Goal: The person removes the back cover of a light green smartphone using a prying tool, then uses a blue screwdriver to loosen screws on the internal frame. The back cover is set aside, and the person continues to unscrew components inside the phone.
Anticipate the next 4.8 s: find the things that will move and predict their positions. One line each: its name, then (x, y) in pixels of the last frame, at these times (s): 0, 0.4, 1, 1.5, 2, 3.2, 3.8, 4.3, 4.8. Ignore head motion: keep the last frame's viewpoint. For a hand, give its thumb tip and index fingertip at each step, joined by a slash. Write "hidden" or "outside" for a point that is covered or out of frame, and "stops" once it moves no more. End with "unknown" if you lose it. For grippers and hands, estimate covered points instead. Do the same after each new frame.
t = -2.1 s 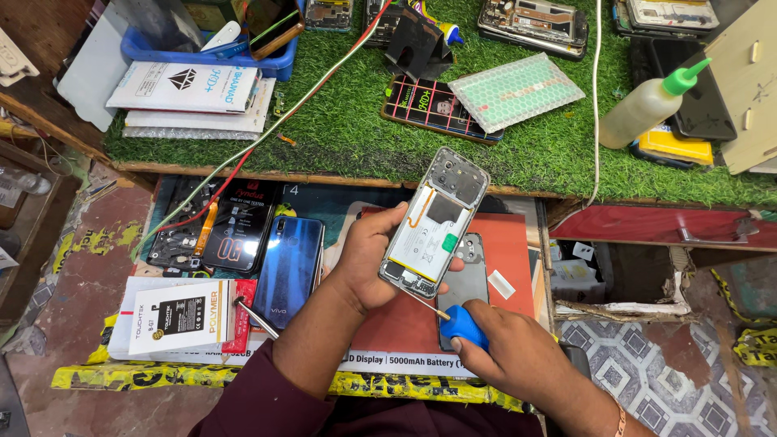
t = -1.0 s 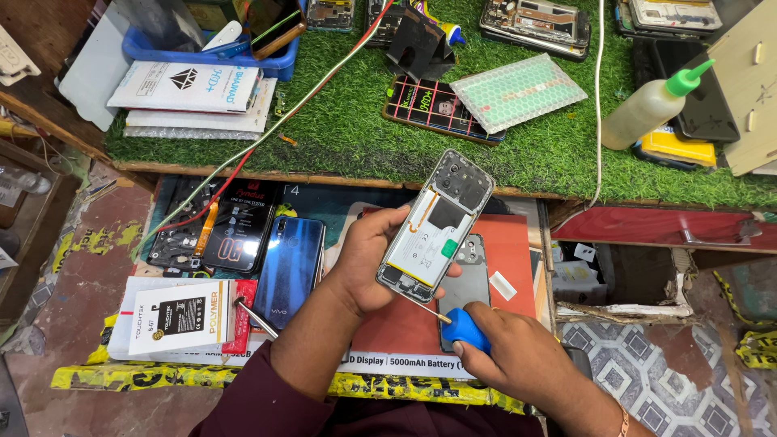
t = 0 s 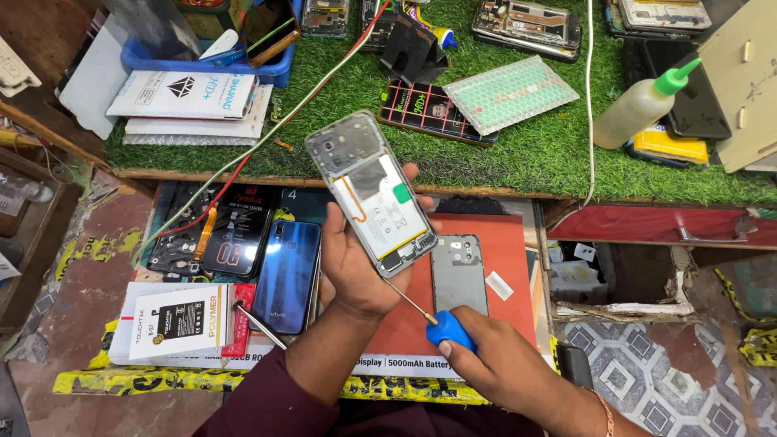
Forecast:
opened smartphone with exposed battery: (370, 194) (359, 195) (404, 204) (468, 282) (468, 282) (455, 225) (444, 210) (451, 217) (441, 210)
blue electric screwdriver tool: (450, 334) (452, 333) (474, 320) (490, 311) (485, 317) (497, 305) (451, 328) stops
left hand: (326, 201)/(380, 160) (308, 200)/(375, 155) (361, 197)/(420, 178) (434, 232)/(436, 190) (417, 238)/(425, 223) (377, 206)/(424, 186) (334, 199)/(400, 196) (343, 201)/(411, 198) (327, 196)/(399, 191)
right hand: (446, 346)/(447, 335) (448, 347)/(446, 332) (475, 328)/(461, 302) (499, 301)/(468, 304) (493, 303)/(467, 320) (499, 299)/(479, 285) (448, 336)/(452, 337) (446, 337)/(451, 336) (447, 338)/(449, 329)

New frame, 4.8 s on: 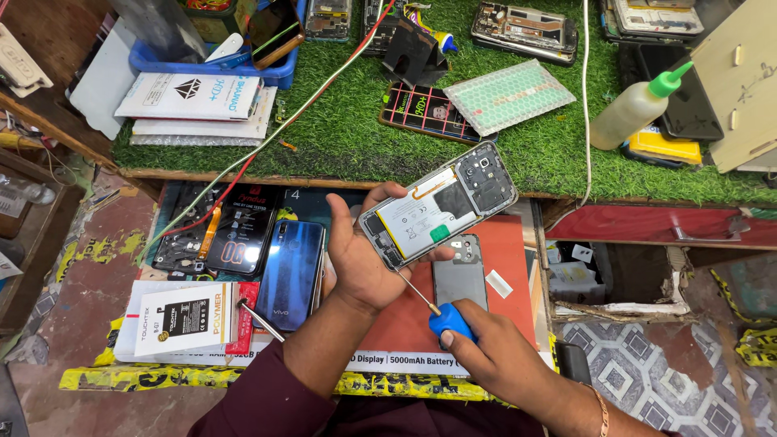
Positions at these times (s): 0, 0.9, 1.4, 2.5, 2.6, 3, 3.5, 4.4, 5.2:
opened smartphone with exposed battery: (438, 205) (434, 209) (439, 234) (439, 245) (439, 246) (438, 247) (440, 227) (432, 213) (433, 226)
blue electric screwdriver tool: (450, 325) (451, 328) (452, 328) (457, 329) (457, 329) (459, 329) (451, 330) (451, 331) (468, 318)
left hand: (327, 194)/(398, 189) (328, 188)/(396, 188) (348, 183)/(416, 199) (358, 185)/(423, 212) (358, 185)/(424, 212) (360, 186)/(425, 214) (347, 188)/(412, 195) (335, 188)/(397, 189) (357, 189)/(415, 191)
right hand: (446, 334)/(447, 326) (445, 339)/(451, 328) (445, 341)/(456, 318) (449, 346)/(463, 319) (450, 346)/(464, 318) (451, 346)/(465, 313) (444, 344)/(451, 321) (446, 343)/(453, 327) (458, 332)/(462, 295)

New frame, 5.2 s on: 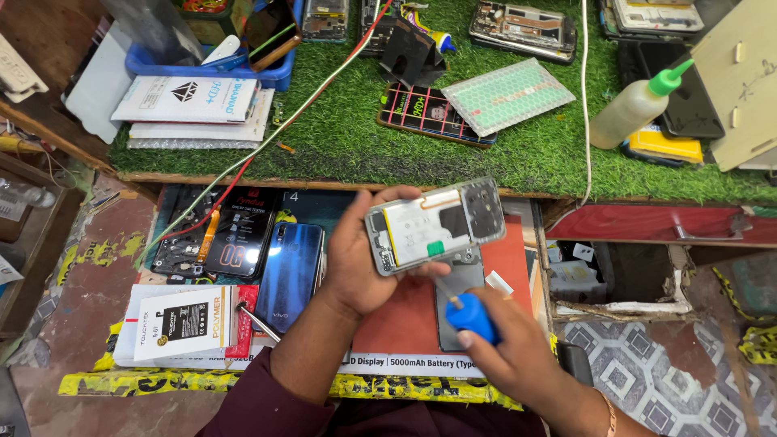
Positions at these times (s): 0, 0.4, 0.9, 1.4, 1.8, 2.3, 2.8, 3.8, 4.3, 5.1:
opened smartphone with exposed battery: (435, 226) (443, 272) (437, 268) (437, 283) (437, 284) (435, 273) (423, 259) (436, 272) stops
blue electric screwdriver tool: (470, 318) (500, 294) (480, 315) (477, 307) (476, 310) (464, 318) (457, 328) stops
left hand: (358, 188)/(416, 190) (402, 207)/(456, 229) (388, 207)/(438, 180) (397, 208)/(462, 201) (400, 208)/(465, 206) (383, 207)/(445, 193) (362, 203)/(421, 181) (383, 221)/(438, 202) (388, 223)/(454, 208) (382, 219)/(448, 202)
right hand: (460, 333)/(464, 295) (497, 295)/(492, 272) (487, 309)/(460, 301) (471, 315)/(469, 289) (470, 319)/(465, 292) (460, 328)/(459, 308) (451, 338)/(453, 321) (450, 333)/(451, 319) (455, 328)/(452, 310) (455, 333)/(457, 317)

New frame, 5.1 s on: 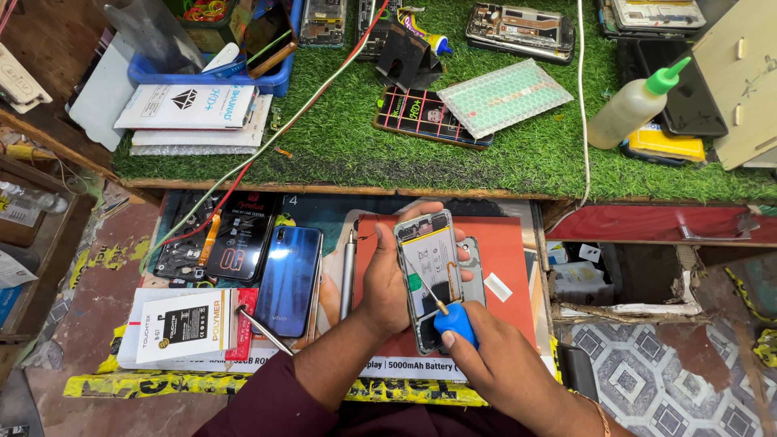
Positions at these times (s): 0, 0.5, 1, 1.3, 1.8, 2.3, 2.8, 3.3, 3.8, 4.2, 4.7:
opened smartphone with exposed battery: (431, 279) (430, 279) (429, 279) (424, 273) (428, 277) (429, 278) (436, 284) (437, 285) (442, 294) (453, 314) (453, 314)
blue electric screwdriver tool: (454, 327) (455, 324) (453, 326) (452, 330) (453, 327) (454, 326) (457, 325) (457, 323) (484, 317) (481, 322) (474, 323)
left hand: (374, 223)/(439, 205) (372, 223)/(436, 205) (370, 222)/(435, 204) (364, 217)/(428, 199) (369, 219)/(434, 203) (371, 220)/(436, 205) (383, 225)/(447, 212) (383, 225)/(450, 211) (402, 221)/(465, 222) (431, 249)/(449, 224) (411, 235)/(421, 222)
right hand: (449, 335)/(451, 320) (450, 330)/(451, 315) (449, 333)/(450, 316) (446, 339)/(450, 330) (449, 336)/(450, 322) (449, 335)/(450, 320) (452, 330)/(450, 321) (452, 329)/(452, 322) (486, 304)/(463, 301) (480, 309)/(456, 309) (474, 312)/(461, 324)

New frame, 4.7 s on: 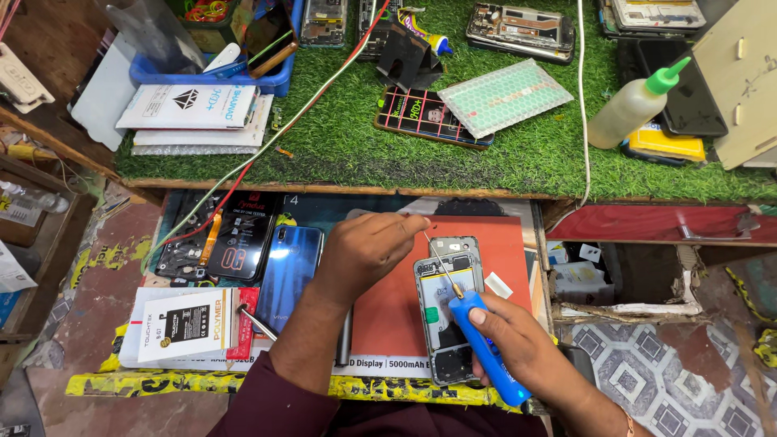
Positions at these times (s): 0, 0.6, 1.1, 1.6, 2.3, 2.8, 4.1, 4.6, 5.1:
opened smartphone with exposed battery: (449, 318) (460, 300) (461, 285) (433, 273) (431, 270) (442, 263) (435, 257) (432, 255) (417, 242)
blue electric screwdriver tool: (475, 323) (493, 315) (510, 302) (493, 302) (483, 311) (466, 319) (462, 325) (461, 329) (453, 337)
left hand: (412, 235)/(422, 222) (431, 246)/(432, 252) (434, 233)/(495, 259) (419, 225)/(471, 239) (415, 227)/(464, 236) (413, 226)/(468, 234) (403, 220)/(460, 223) (398, 214)/(459, 219) (374, 210)/(432, 199)
right hand: (475, 311)/(461, 324) (506, 291)/(469, 302) (528, 277)/(482, 290) (486, 308)/(494, 300) (476, 317)/(478, 298) (464, 316)/(462, 328) (462, 324)/(458, 334) (462, 331)/(456, 339) (449, 340)/(450, 340)

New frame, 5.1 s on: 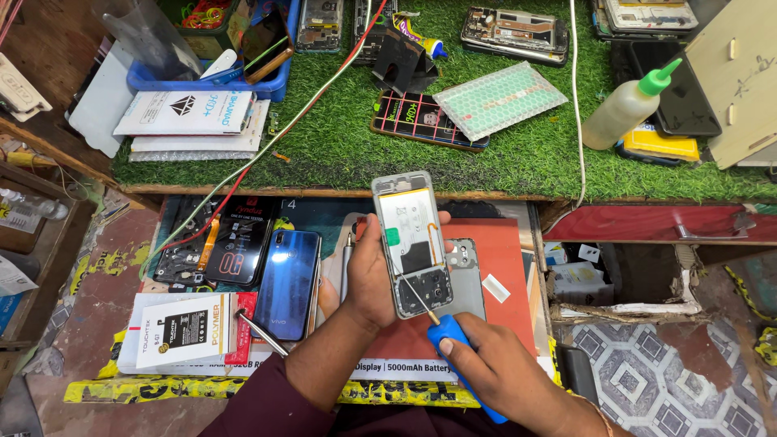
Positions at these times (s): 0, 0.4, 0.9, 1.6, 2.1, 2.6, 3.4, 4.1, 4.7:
opened smartphone with exposed battery: (412, 244) (399, 242) (393, 238) (393, 240) (394, 238) (410, 248) stops
blue electric screwdriver tool: (449, 339) (434, 348) (431, 348) (430, 349) (430, 349) (433, 346) (439, 343) (435, 344) (428, 349)
left hand: (368, 212)/(427, 200) (347, 217)/(407, 194) (339, 216)/(403, 192) (341, 217)/(403, 191) (341, 215)/(405, 191) (359, 228)/(428, 209) (368, 223)/(443, 214) (366, 230)/(446, 217) (354, 226)/(431, 206)
right hand: (446, 342)/(447, 341) (429, 355)/(435, 351) (428, 357)/(431, 351) (426, 357)/(430, 352) (427, 358)/(426, 348) (431, 354)/(428, 336) (436, 348)/(430, 330) (433, 350)/(427, 331) (427, 354)/(423, 334)

